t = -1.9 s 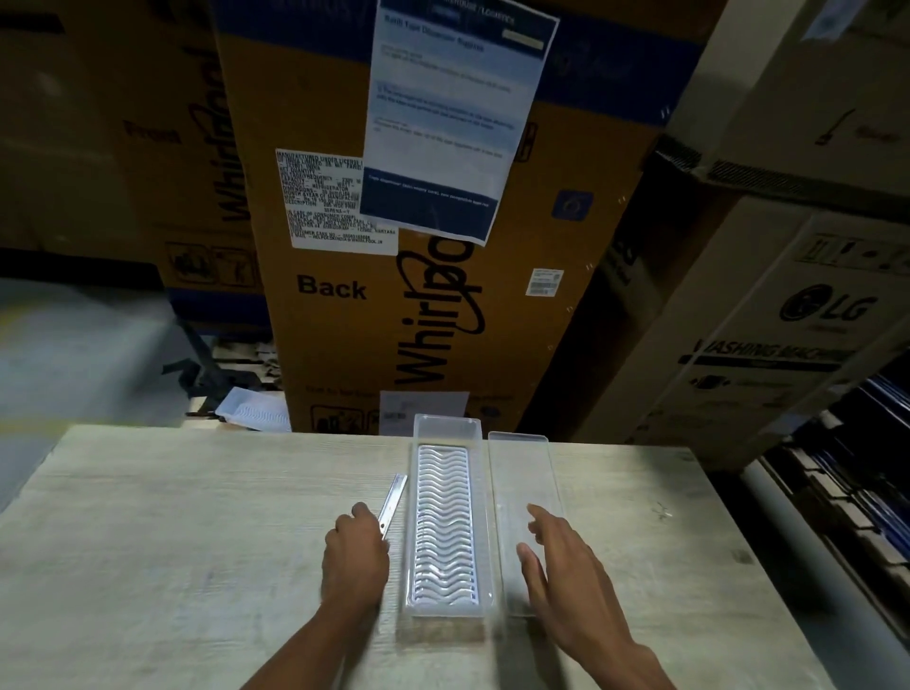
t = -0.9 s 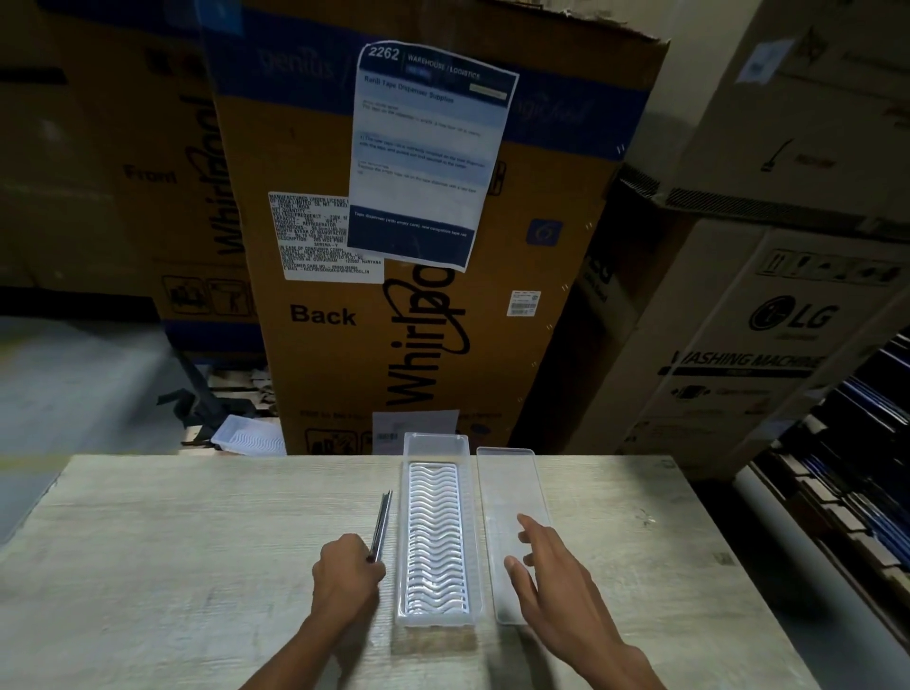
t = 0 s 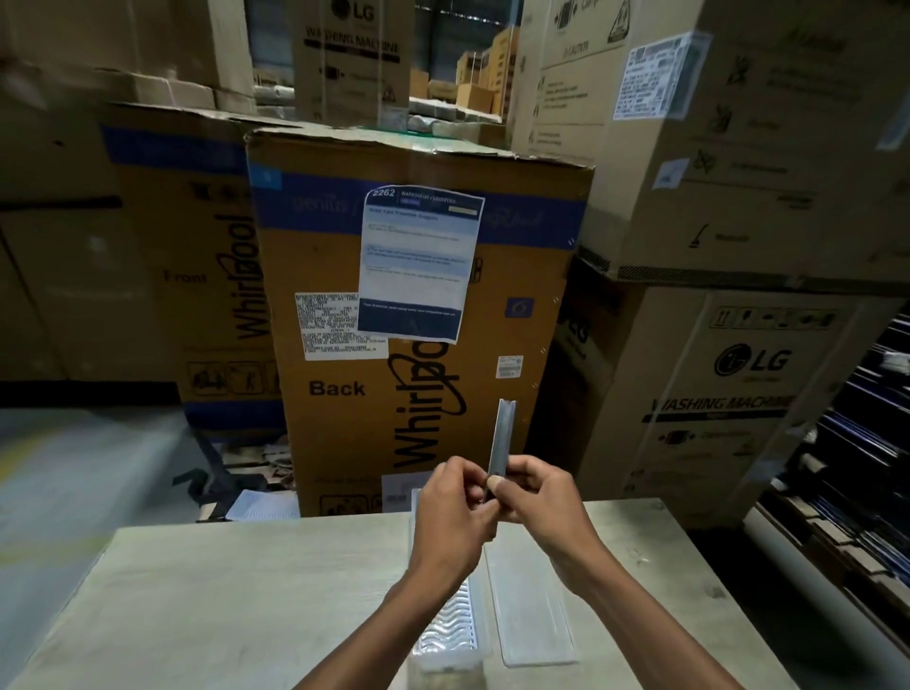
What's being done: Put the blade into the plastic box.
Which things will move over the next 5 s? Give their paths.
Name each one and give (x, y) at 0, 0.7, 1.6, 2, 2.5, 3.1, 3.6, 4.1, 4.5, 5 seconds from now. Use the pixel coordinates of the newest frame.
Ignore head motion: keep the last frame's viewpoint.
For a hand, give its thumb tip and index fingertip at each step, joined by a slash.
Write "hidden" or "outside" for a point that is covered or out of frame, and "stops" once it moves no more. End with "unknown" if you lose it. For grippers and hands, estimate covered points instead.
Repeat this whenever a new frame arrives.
metal utility knife: (499, 452) (515, 466) (541, 426) (542, 423) (539, 416) (531, 398) (514, 384) (479, 399) (472, 425) (472, 470)
left hand: (500, 495)/(490, 480) (516, 495)/(512, 475) (532, 495)/(528, 462) (534, 489)/(529, 462) (540, 473)/(535, 446) (523, 431)/(529, 407) (498, 378)/(534, 387) (481, 411)/(491, 400) (475, 444)/(478, 432) (441, 455)/(423, 433)
right hand: (493, 478)/(488, 466) (504, 473)/(510, 443) (550, 396)/(563, 340) (547, 396)/(562, 340) (536, 408)/(551, 352) (522, 423)/(539, 359) (496, 429)/(527, 351) (470, 460)/(491, 401) (470, 472)/(479, 442) (464, 506)/(473, 485)

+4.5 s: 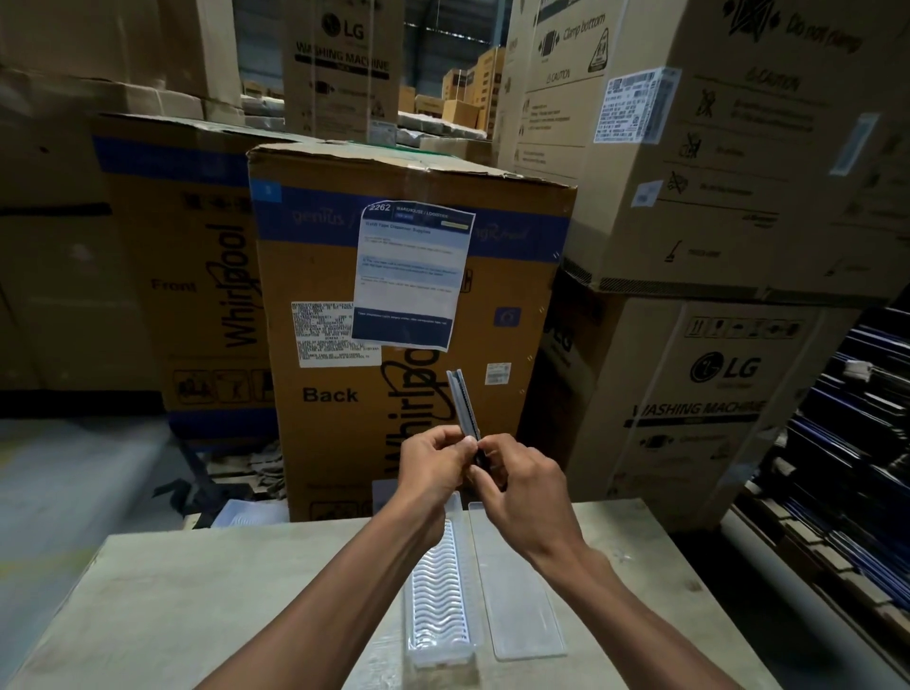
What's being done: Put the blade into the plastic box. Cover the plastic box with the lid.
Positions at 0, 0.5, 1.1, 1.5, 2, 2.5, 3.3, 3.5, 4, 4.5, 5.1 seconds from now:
metal utility knife: (468, 425) (467, 469) (433, 558) (430, 571) (430, 575) stops
clear plastic lid: (518, 585) (518, 585) (518, 585) (518, 585) (518, 585) (509, 571) (517, 519) (480, 511) (452, 553) (452, 565) (447, 573)
left hand: (471, 443)/(473, 432) (437, 455)/(420, 435) (403, 468)/(375, 427) (399, 478)/(376, 447) (414, 489)/(392, 458) (426, 522)/(411, 490) (427, 548)/(409, 536) (419, 575)/(410, 548) (418, 562)/(416, 546) (423, 561)/(412, 554) (428, 579)/(412, 556)
right hand: (466, 469)/(474, 441) (460, 503)/(468, 484) (428, 579)/(433, 567) (429, 602)/(431, 578) (433, 559)/(441, 550) (484, 602)/(497, 583) (538, 519)/(539, 496) (513, 508)/(502, 497) (487, 550)/(482, 536) (482, 578)/(478, 556) (469, 598)/(481, 563)

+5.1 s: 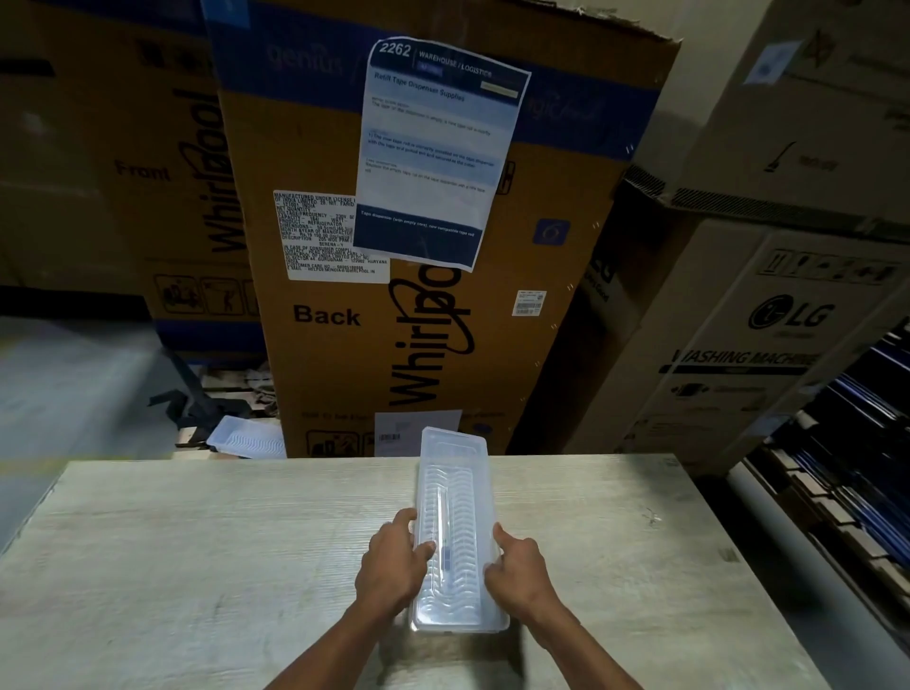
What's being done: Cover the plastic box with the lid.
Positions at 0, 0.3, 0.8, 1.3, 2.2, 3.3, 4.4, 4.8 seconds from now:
left hand: (438, 540)/(419, 510) (432, 538)/(420, 503) (425, 549)/(414, 506) (421, 550)/(422, 504) (433, 561)/(427, 491) (420, 534)/(426, 452) stops
right hand: (484, 562)/(498, 521) (482, 561)/(495, 520) (480, 564)/(496, 520) (493, 602)/(494, 520) (485, 593)/(480, 505) (488, 547)/(478, 508) (482, 552)/(475, 462) (481, 552)/(477, 456)

